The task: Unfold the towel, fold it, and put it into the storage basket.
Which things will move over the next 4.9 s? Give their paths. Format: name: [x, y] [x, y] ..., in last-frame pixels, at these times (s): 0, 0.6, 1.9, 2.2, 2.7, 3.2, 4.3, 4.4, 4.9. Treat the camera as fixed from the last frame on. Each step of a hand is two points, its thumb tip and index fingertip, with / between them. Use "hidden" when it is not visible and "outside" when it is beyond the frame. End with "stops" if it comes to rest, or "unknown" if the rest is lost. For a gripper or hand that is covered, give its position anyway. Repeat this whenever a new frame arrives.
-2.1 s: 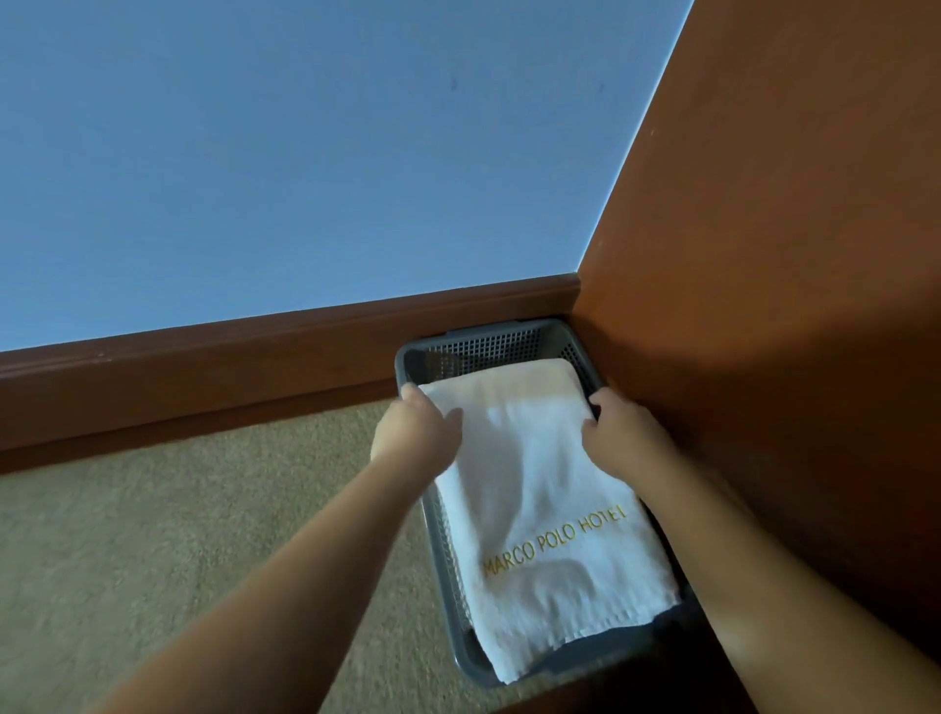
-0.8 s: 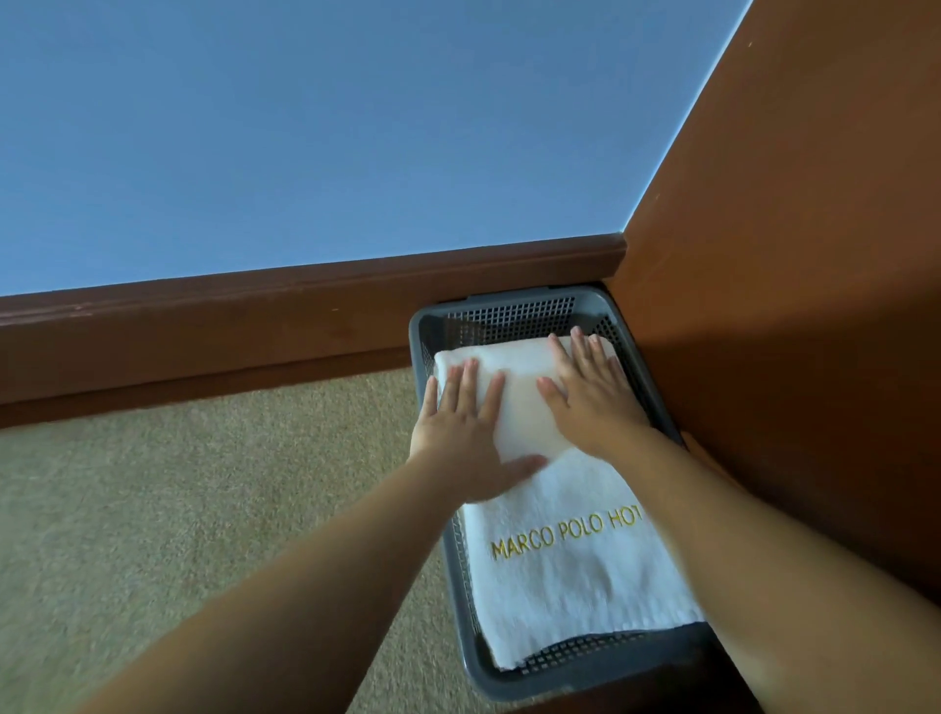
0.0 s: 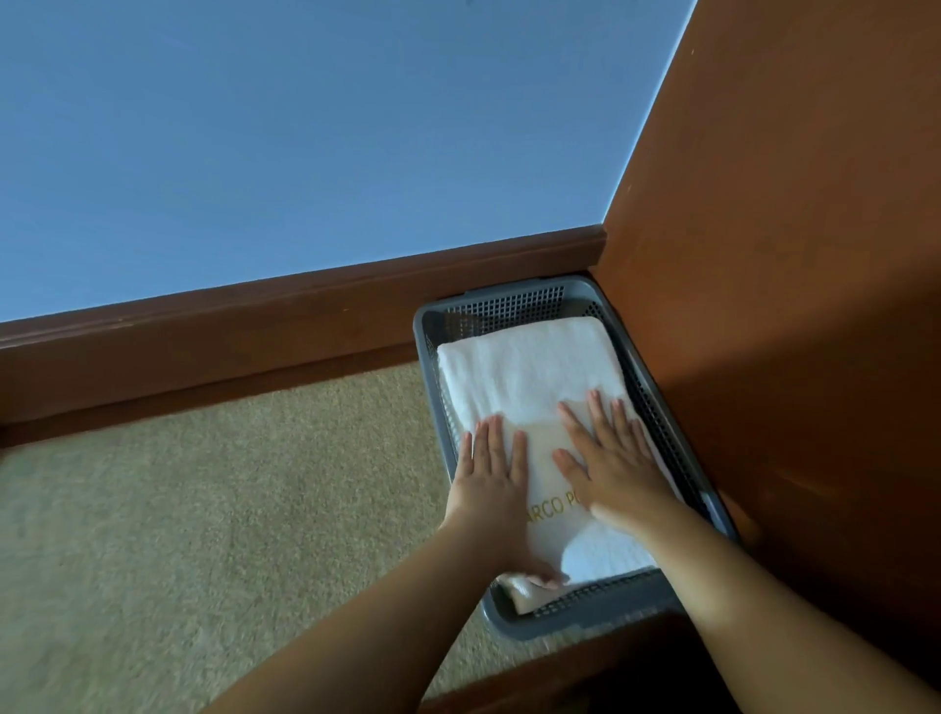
left hand: [567, 575]/[517, 426] outside outside unknown
right hand: [560, 446]/[566, 399] outside outside unknown

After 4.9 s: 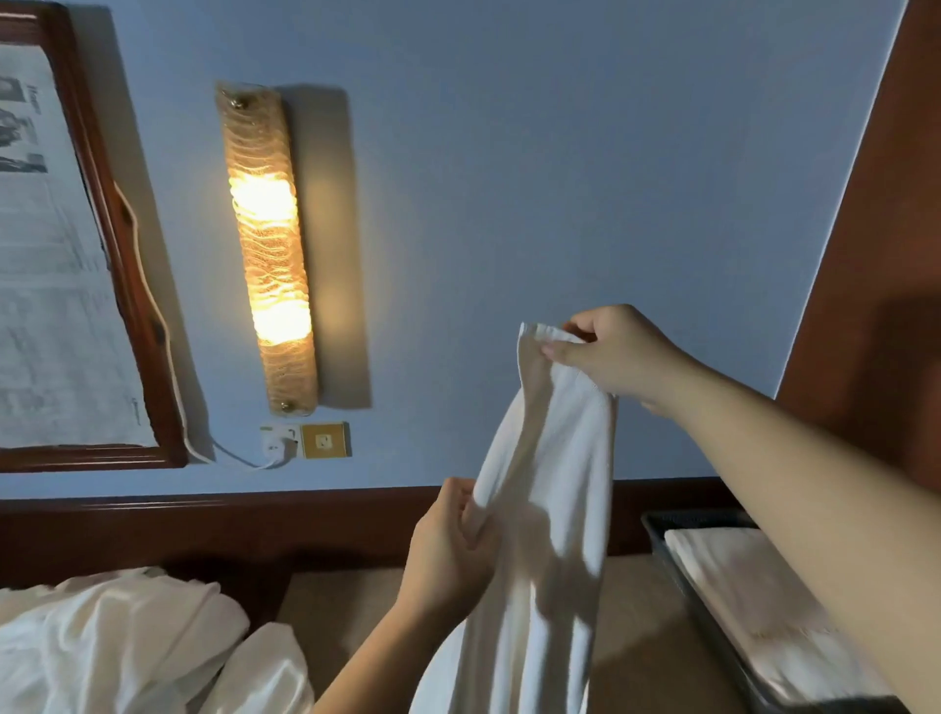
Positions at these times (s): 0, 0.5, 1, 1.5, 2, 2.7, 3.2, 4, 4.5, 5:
large white towel: [537, 545] [570, 592] [513, 684] [498, 628] [507, 610] [470, 632] [518, 601] [560, 626] [522, 617] [504, 635]
left hand: [492, 515]/[485, 504] [486, 625]/[486, 633] [396, 599]/[410, 614] [500, 432]/[493, 438] [414, 613]/[415, 592] [479, 417]/[474, 415] [405, 514]/[416, 513] [482, 624]/[474, 595] [391, 567]/[354, 572] [440, 446]/[416, 448]
right hand: [541, 342]/[569, 362] [604, 373]/[599, 371] [617, 410]/[624, 434] [499, 466]/[503, 462] [570, 388]/[584, 409] [484, 482]/[498, 471] [586, 374]/[610, 396] [642, 370]/[675, 395] [626, 379]/[648, 404] [530, 471]/[532, 424]

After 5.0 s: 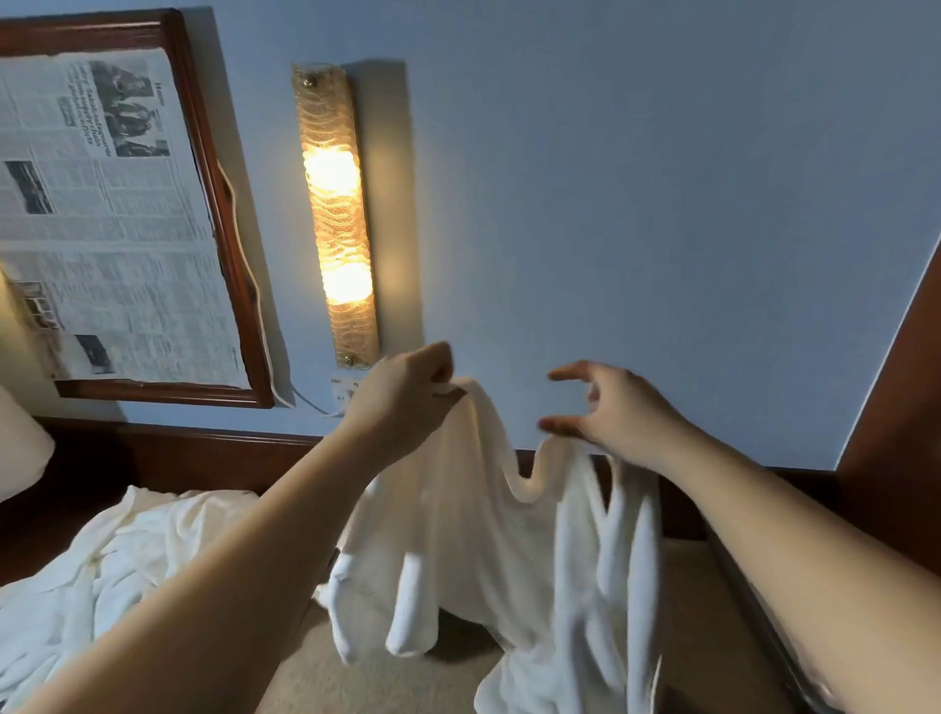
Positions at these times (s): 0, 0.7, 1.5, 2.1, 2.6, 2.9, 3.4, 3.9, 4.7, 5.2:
large white towel: [500, 559] [540, 527] [507, 552] [475, 580] [490, 700] [487, 701] [502, 682] [518, 680] [491, 640] [495, 581]
left hand: [458, 389]/[432, 387] [438, 407]/[433, 411] [329, 394]/[341, 396] [323, 406]/[332, 411] [395, 513]/[403, 525] [397, 491]/[414, 497] [492, 506]/[493, 493] [498, 517]/[506, 513] [475, 512]/[475, 506] [484, 441]/[494, 452]
right hand: [540, 419]/[550, 378] [599, 335]/[601, 357] [637, 360]/[647, 381] [619, 413]/[628, 441] [643, 592]/[655, 609] [596, 620]/[597, 664] [532, 531]/[524, 539] [539, 542]/[515, 523] [491, 479]/[495, 479] [501, 355]/[510, 349]

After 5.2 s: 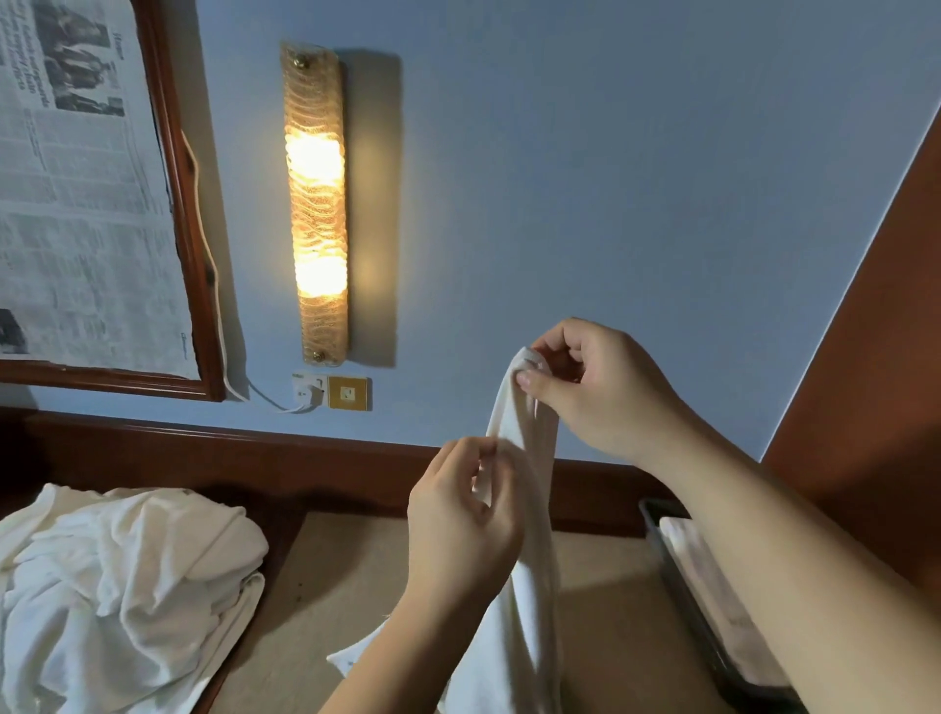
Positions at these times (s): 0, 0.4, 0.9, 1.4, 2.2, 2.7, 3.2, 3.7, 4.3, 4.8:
large white towel: [515, 589] [526, 592] [492, 616] [444, 626] [516, 693] outside outside [457, 695] outside outside
left hand: [501, 454]/[510, 465] [483, 446]/[494, 473] [439, 456]/[475, 483] [445, 395]/[428, 434] [450, 536]/[436, 595] [402, 603]/[370, 619] [382, 575]/[324, 592] [382, 522]/[381, 511] [434, 611]/[387, 636] [467, 614]/[418, 643]
right hand: [521, 372]/[530, 367] [544, 348]/[552, 343] [584, 422]/[544, 419] [584, 424]/[592, 443] [641, 413]/[630, 425] [673, 473]/[669, 477] [685, 490]/[689, 495] [647, 494]/[644, 500] [654, 618]/[643, 610] [645, 614]/[641, 616]

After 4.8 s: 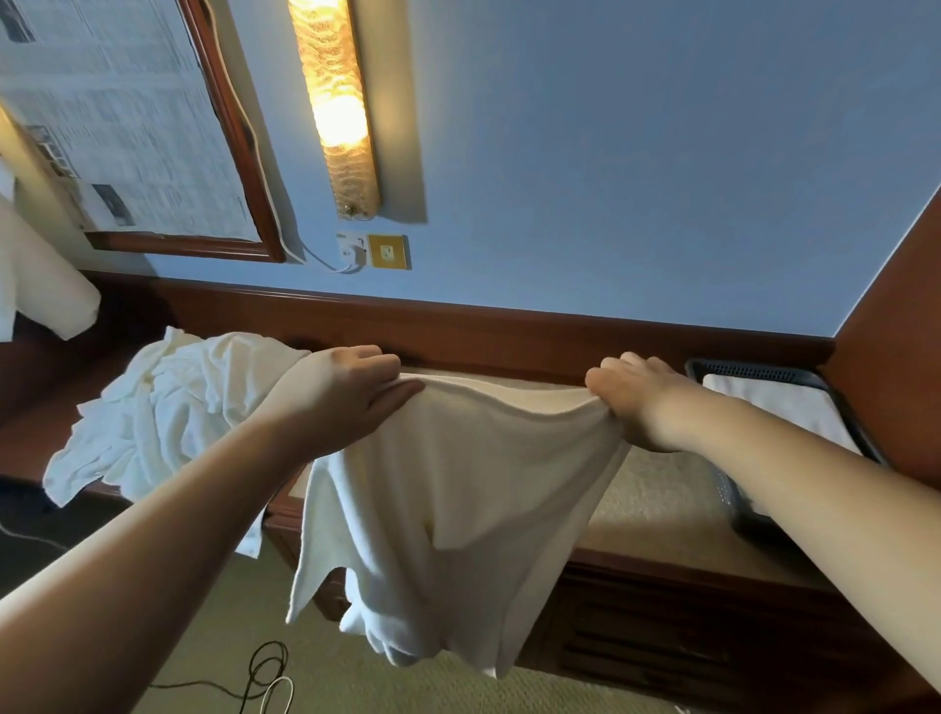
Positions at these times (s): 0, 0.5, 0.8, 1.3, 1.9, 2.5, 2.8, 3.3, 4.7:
large white towel: [456, 508] [492, 501] [515, 501] [518, 519] [501, 532] [489, 547] [499, 548] [507, 535] [522, 557]
left hand: [415, 378]/[372, 394] [393, 430]/[376, 428] [404, 485]/[394, 485] [417, 535]/[423, 513] [377, 520]/[380, 519] [403, 491]/[374, 496] [400, 460]/[406, 445] [489, 390]/[477, 382] [385, 509]/[402, 510]
right hand: [612, 412]/[601, 409] [598, 319]/[609, 326] [545, 308]/[564, 316] [591, 296]/[611, 310] [601, 320]/[625, 336] [670, 394]/[648, 408] [653, 416]/[650, 425] [485, 436]/[494, 408] [545, 422]/[581, 437]

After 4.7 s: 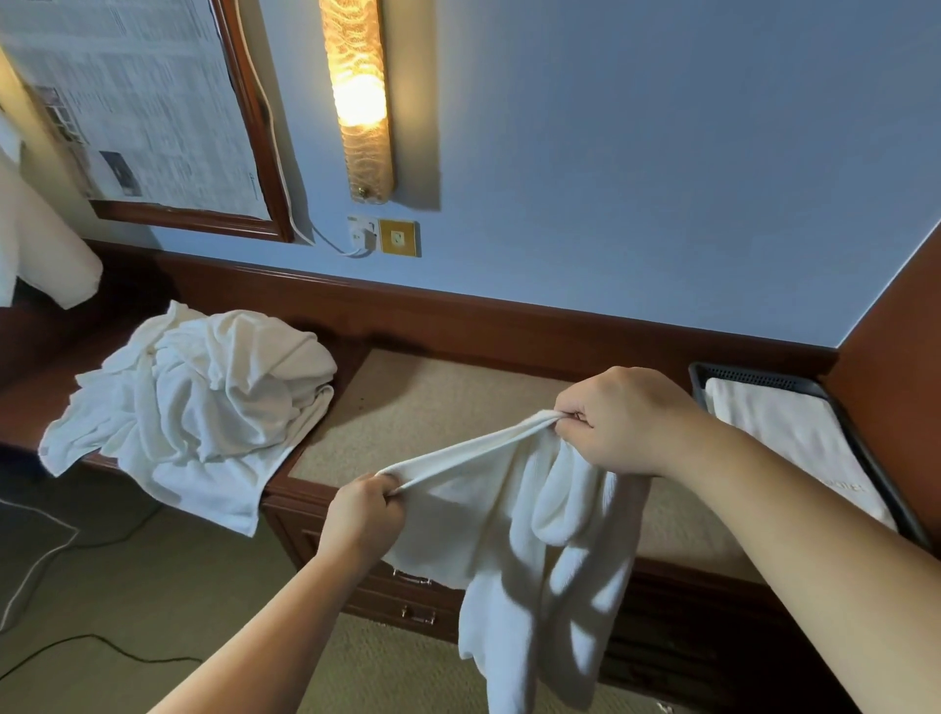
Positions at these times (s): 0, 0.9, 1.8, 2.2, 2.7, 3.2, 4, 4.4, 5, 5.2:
large white towel: [529, 545] [427, 551] [396, 585] [424, 567] [495, 482] [501, 471] [498, 461] [500, 444] [491, 440] [492, 436]
left hand: [391, 493]/[407, 495] [328, 408]/[315, 406] [231, 407]/[230, 396] [284, 423]/[283, 410] [390, 379]/[382, 377] [399, 385]/[398, 382] [452, 375]/[449, 362] [449, 358]/[444, 359] [420, 354]/[408, 349] [411, 338]/[395, 340]
right hand: [562, 412]/[597, 428] [558, 482]/[581, 441] [604, 516]/[682, 524] [623, 513]/[691, 520] [631, 424]/[649, 426] [606, 434]/[620, 435] [582, 388]/[585, 390] [585, 374]/[587, 378] [517, 390]/[542, 379] [515, 391]/[540, 382]

